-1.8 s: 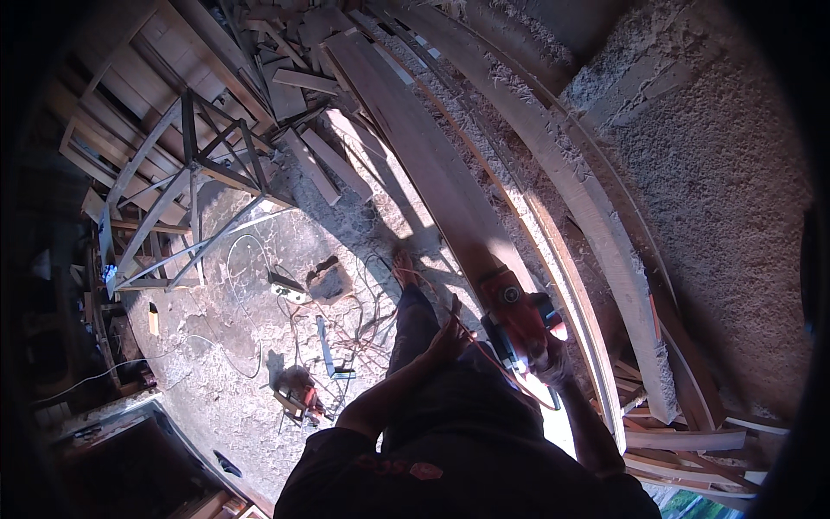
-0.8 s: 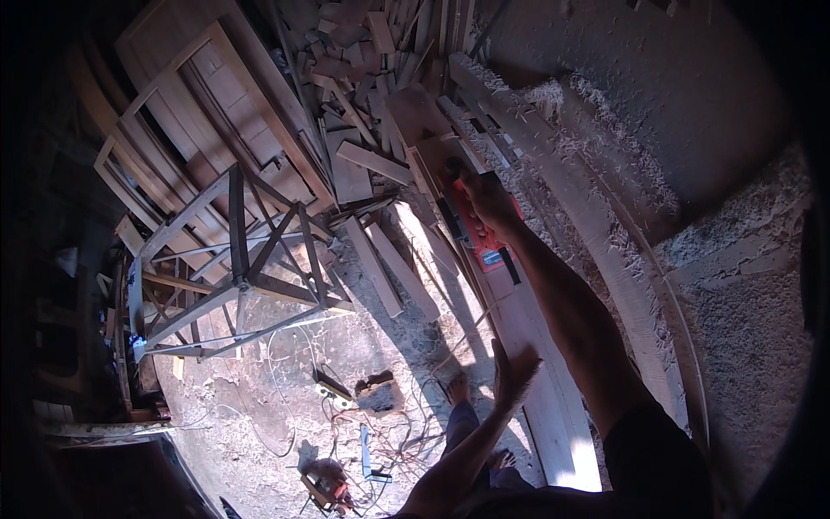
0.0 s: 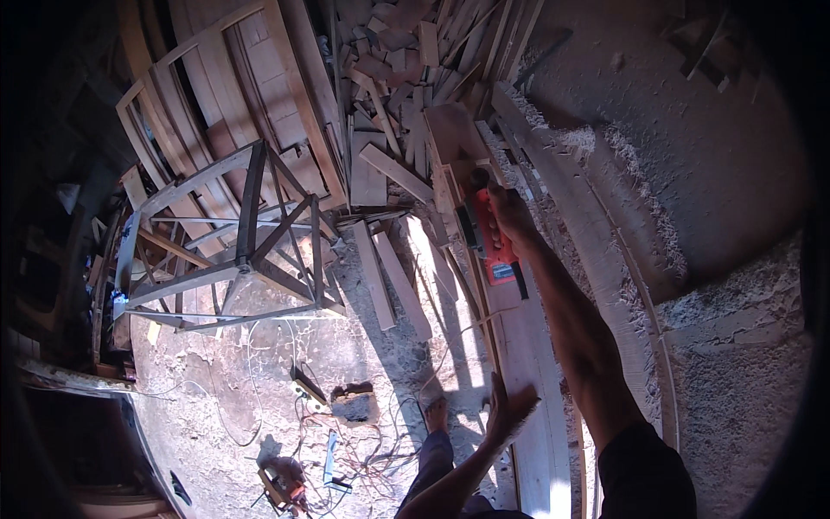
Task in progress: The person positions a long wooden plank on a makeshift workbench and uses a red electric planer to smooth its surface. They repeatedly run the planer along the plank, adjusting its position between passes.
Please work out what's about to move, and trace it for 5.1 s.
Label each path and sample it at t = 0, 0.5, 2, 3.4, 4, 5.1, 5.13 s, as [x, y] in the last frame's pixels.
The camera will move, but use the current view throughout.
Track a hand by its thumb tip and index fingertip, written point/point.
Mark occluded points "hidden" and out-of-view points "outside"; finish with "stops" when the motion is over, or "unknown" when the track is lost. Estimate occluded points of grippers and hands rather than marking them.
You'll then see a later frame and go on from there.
red electric planer: [490, 226] [536, 492] [460, 160] outside outside outside outside
long wooden plank: [519, 318] [523, 356] [505, 267] outside hidden outside outside
left hand: [534, 409]/[514, 388] outside/[527, 501] [523, 363]/[500, 348] outside unknown
right hand: [493, 184]/[492, 210] [545, 506]/[536, 511] [461, 122]/[460, 145] outside outside outside outside

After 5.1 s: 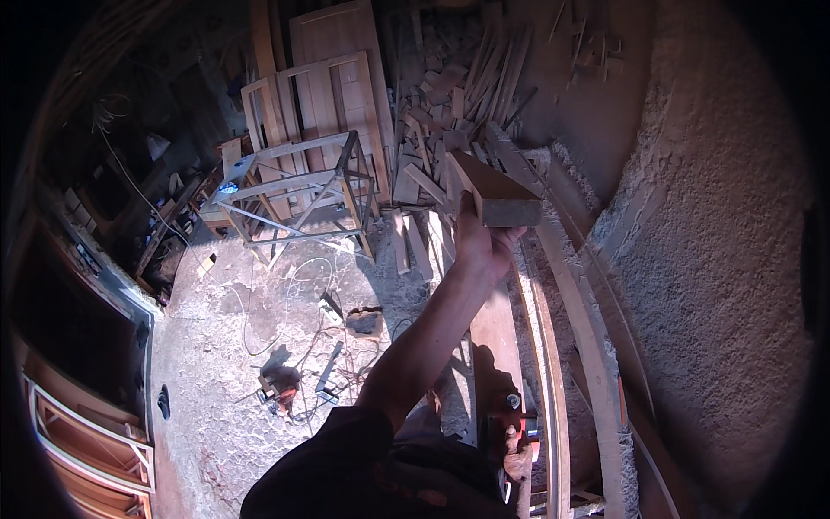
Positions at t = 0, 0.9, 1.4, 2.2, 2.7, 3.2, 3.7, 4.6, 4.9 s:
red electric planer: [511, 428] [504, 428] [505, 429] [526, 439] [496, 322] [499, 336] [497, 341] [474, 204] [469, 183]
long wooden plank: [493, 189] [428, 188] [437, 191] [472, 272] [478, 262] [478, 262] [478, 262] [478, 262] [472, 248]
planer power cord: hidden hidden hidden hidden [486, 399] [467, 399] [472, 400] [466, 251] [465, 238]
left hand: [466, 191]/[495, 183] [445, 188]/[466, 186] [453, 188]/[472, 187] [478, 349]/[468, 339] [467, 435]/[478, 436] [443, 419]/[441, 415] [448, 389]/[445, 383] [485, 274]/[470, 266] [485, 280]/[464, 265]
right hand: [509, 430]/[508, 435] [499, 430]/[499, 441] [500, 432]/[503, 438] [533, 443]/[542, 440] [502, 318]/[497, 335] [501, 335]/[496, 354] [498, 342]/[496, 352] [470, 185]/[469, 195] [464, 161]/[461, 173]

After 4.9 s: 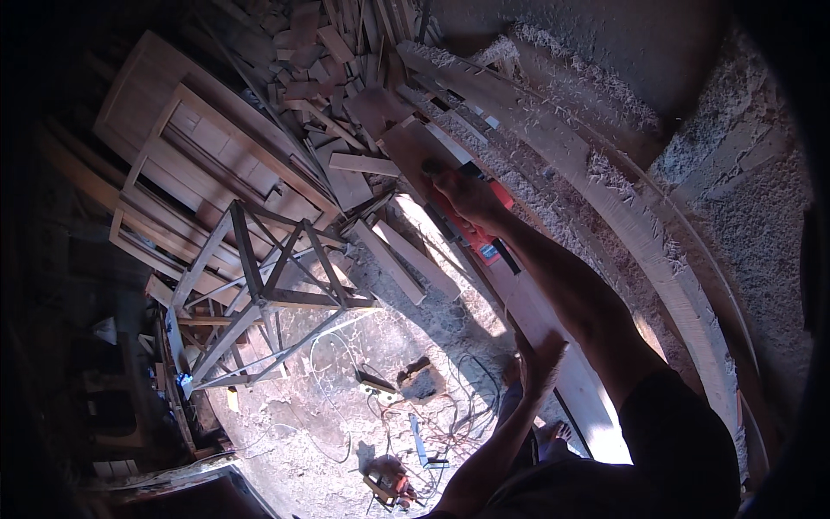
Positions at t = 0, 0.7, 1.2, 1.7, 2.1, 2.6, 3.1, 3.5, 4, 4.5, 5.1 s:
red electric planer: [467, 210] [479, 179] [662, 458] [657, 486] [645, 478] [643, 480] [640, 481] [642, 481] [643, 480] [641, 481] [642, 510]
long wooden plank: [516, 285] [519, 278] [554, 320] [555, 387] [541, 383] [526, 367] [533, 350] [596, 369] [574, 266] [564, 310] [400, 372]
planer power cord: [524, 334] [493, 289] hidden hidden hidden hidden hidden hidden hidden hidden hidden
left hand: [565, 344]/[523, 328] [565, 347]/[535, 331] [588, 436]/[570, 422] [606, 473]/[586, 452] outside outside outside outside outside outside outside
right hand: [435, 177]/[438, 192] [495, 180]/[487, 189] [667, 471]/[662, 464] [654, 494]/[656, 486] [644, 489]/[647, 479] [643, 489]/[646, 479] [640, 491]/[643, 481] [642, 493]/[645, 482] [644, 491]/[646, 480] [639, 494]/[641, 482] outside/[637, 505]

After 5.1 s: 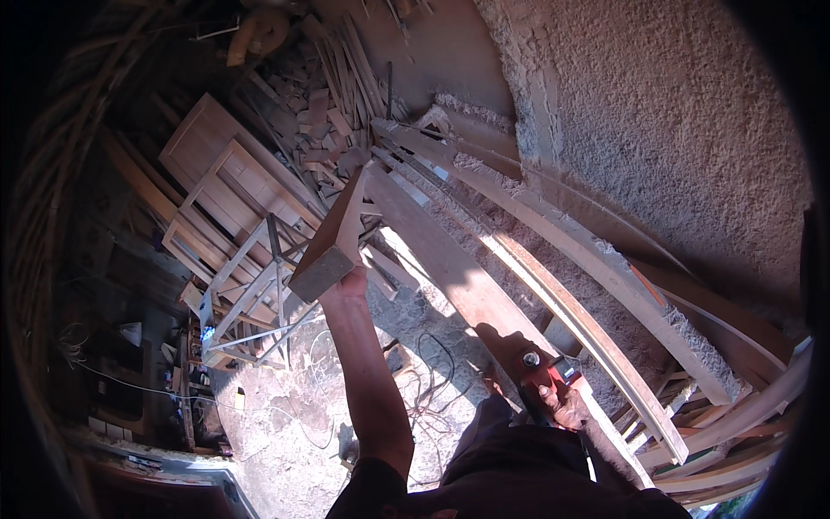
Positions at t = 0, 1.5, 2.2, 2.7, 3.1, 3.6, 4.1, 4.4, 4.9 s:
red electric planer: [546, 384] [474, 311] [440, 270] [382, 212] [361, 186] [438, 254] [499, 329] [461, 282] [410, 228]
long wooden plank: [332, 241] [449, 252] stops
planer power cord: hidden [552, 407] [523, 363] [454, 297] [424, 267] [472, 348] [527, 400] [486, 372] [457, 328]
left hand: [313, 241]/[324, 231] [543, 424]/[548, 423] [522, 396]/[520, 396] [455, 337]/[454, 340] [432, 322]/[431, 325] [424, 352]/[423, 352] [465, 375]/[464, 374] [438, 361]/[438, 361] [431, 352]/[431, 358]
right hand: [542, 389]/[545, 387] [472, 310]/[479, 320] [432, 260]/[442, 273] [372, 195]/[382, 208] [351, 168]/[360, 179] [432, 240]/[449, 259] [502, 336]/[512, 327] [456, 280]/[465, 281] [398, 214]/[404, 221]

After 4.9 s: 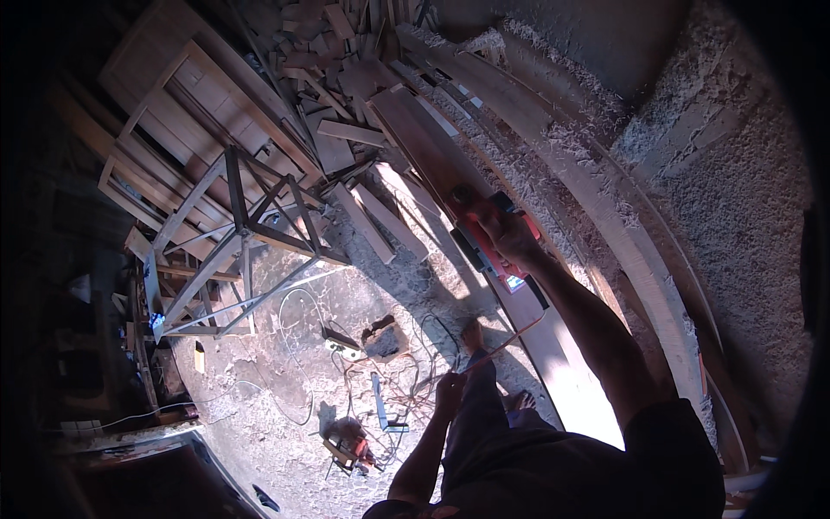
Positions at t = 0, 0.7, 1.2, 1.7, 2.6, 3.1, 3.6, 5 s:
red electric planer: [492, 239] [413, 126] [435, 165] [572, 409] [521, 303] [443, 185] [398, 124] [627, 448]
long wooden plank: [482, 240] [482, 240] [482, 240] [482, 240] [482, 240] [482, 240] [480, 208] [498, 253]
planer power cord: [498, 349] [459, 260] [474, 298] [539, 440] [527, 379] hidden hidden hidden
left hand: [464, 376]/[462, 381] [460, 329]/[458, 332] [440, 361]/[439, 366] [492, 413]/[488, 410] [472, 392]/[468, 390] [537, 325]/[522, 294] [499, 215]/[471, 187] [591, 393]/[554, 381]
right hand: [480, 213]/[477, 217] [392, 95]/[395, 111] [423, 130]/[434, 152] [580, 426]/[579, 421] [527, 285]/[529, 304] [433, 151]/[444, 175] [385, 93]/[395, 112] [638, 466]/[638, 450]

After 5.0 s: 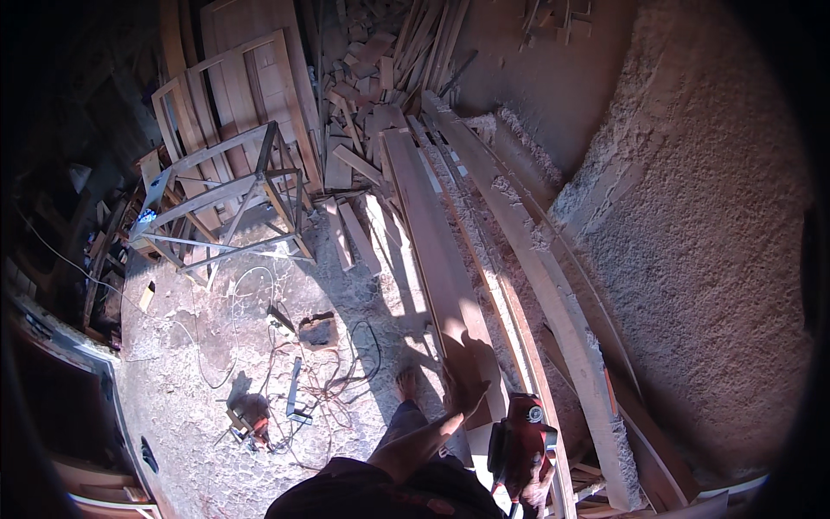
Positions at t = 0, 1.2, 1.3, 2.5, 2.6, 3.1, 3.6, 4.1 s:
red electric planer: [524, 444] [500, 440] [500, 439] [497, 437] [499, 437] [499, 442] [494, 436] [502, 440]
long wooden plank: [438, 266] [414, 226] [416, 226] [421, 224] [425, 238] [412, 209] [387, 209] [437, 265]
left hand: [491, 383]/[458, 364] [379, 237]/[422, 243] [383, 236]/[423, 241] [399, 225]/[424, 222] [410, 237]/[429, 231] [383, 221]/[409, 205] [378, 211]/[405, 203] [423, 281]/[437, 278]
right hand: [536, 460]/[537, 454] [502, 430]/[502, 438] [502, 429]/[502, 438] [502, 431]/[499, 436] [505, 434]/[500, 437] [500, 440]/[499, 435] [495, 441]/[491, 437] [504, 446]/[499, 450]

